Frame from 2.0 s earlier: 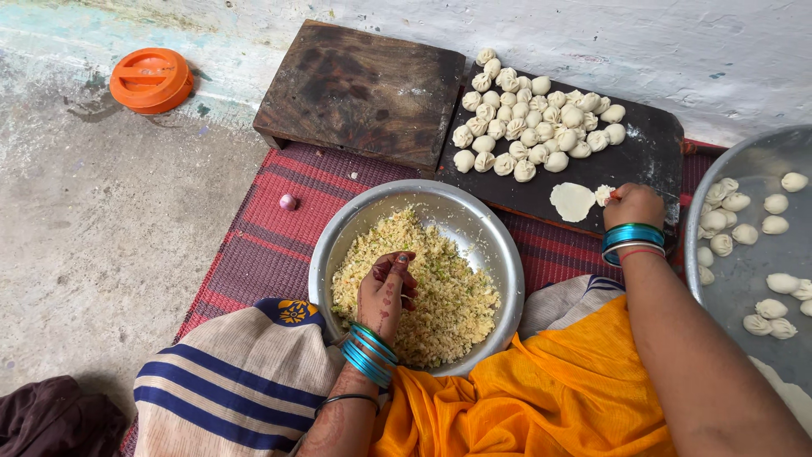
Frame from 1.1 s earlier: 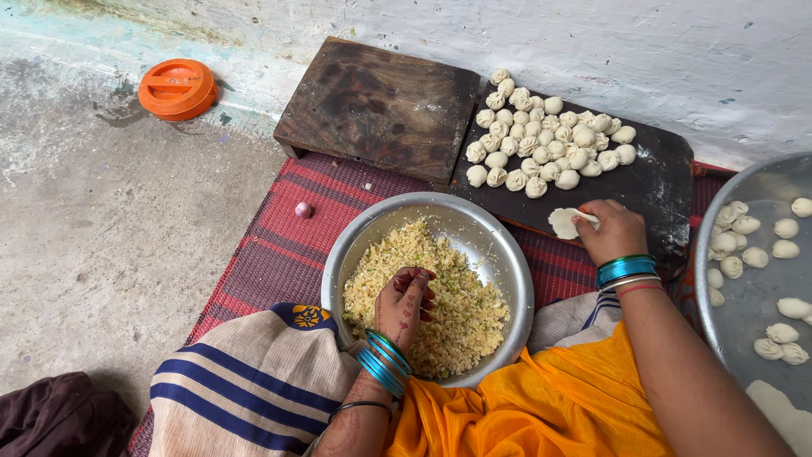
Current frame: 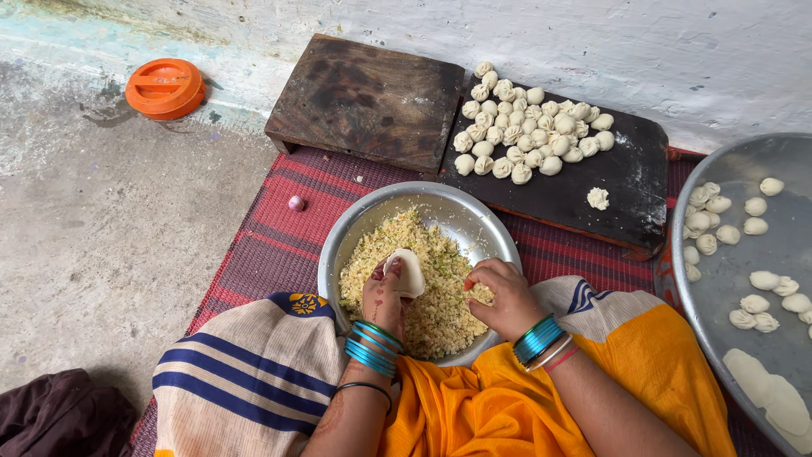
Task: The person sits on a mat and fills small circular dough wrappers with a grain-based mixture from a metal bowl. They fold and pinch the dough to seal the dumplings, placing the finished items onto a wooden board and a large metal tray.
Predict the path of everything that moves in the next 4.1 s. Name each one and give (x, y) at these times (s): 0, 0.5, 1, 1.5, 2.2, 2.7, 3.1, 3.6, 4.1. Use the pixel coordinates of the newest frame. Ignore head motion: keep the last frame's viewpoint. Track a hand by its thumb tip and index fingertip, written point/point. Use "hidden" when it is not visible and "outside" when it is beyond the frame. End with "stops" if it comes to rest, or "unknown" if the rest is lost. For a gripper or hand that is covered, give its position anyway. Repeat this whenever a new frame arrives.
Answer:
round dough wrapper: (406, 273) (397, 269) (405, 271) (424, 283) (431, 293) stops
handful of grain filling: hidden hidden (449, 292) (457, 274) (434, 290) (430, 293) stops
left hand: (394, 261)/(403, 258) (410, 269)/(399, 252) (414, 286)/(404, 258) (426, 299)/(422, 266) (428, 293)/(437, 273) (420, 281)/(431, 274) (433, 287)/(442, 281) (425, 286)/(430, 270) (423, 282)/(437, 277)
right hand: (472, 300)/(475, 287) (428, 325)/(425, 295) (449, 299)/(446, 286) (460, 282)/(454, 262) (444, 295)/(440, 287) (477, 272)/(468, 263) (450, 300)/(444, 282) (463, 300)/(468, 293) (453, 293)/(449, 283)

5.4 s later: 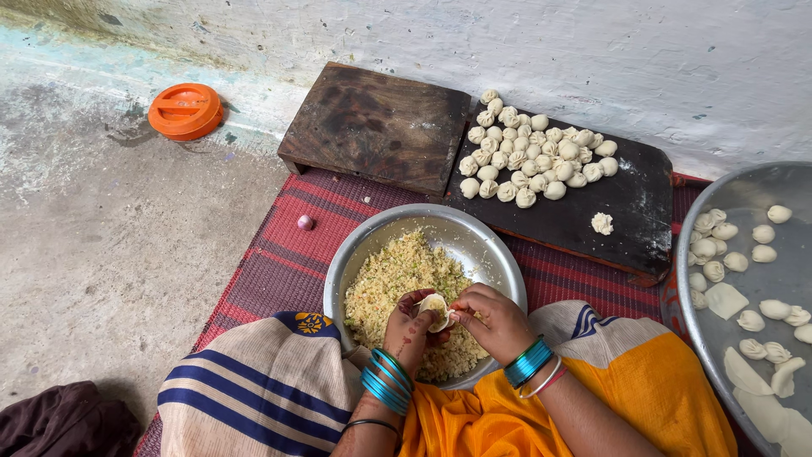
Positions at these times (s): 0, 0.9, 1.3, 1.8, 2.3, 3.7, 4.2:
left hand: (433, 312)/(432, 293) (429, 313)/(433, 294) (422, 310)/(429, 292) (434, 318)/(435, 289) (434, 317)/(443, 295) (413, 289)/(441, 313) (419, 290)/(443, 332)
right hand: (454, 317)/(454, 305) (451, 319)/(455, 311) (449, 322)/(450, 314) (447, 325)/(449, 315) (449, 316)/(449, 306) (439, 330)/(442, 316) (443, 336)/(440, 314)

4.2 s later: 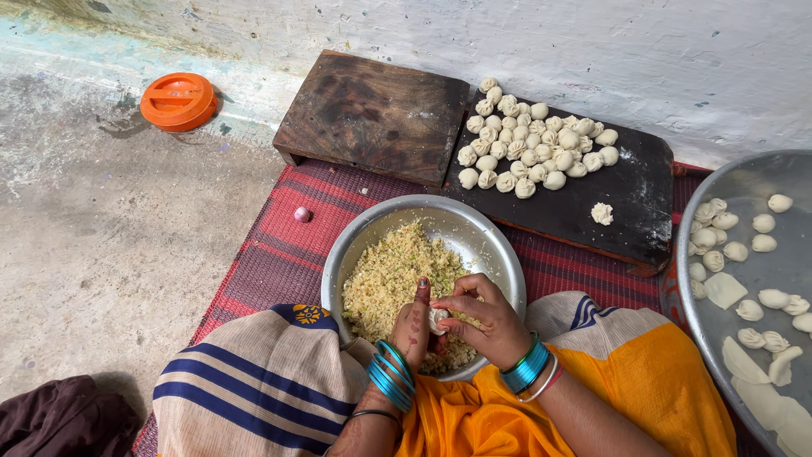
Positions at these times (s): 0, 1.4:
left hand: (418, 283)/(442, 325) (411, 274)/(449, 288)
right hand: (441, 329)/(438, 307) (721, 289)/(754, 281)

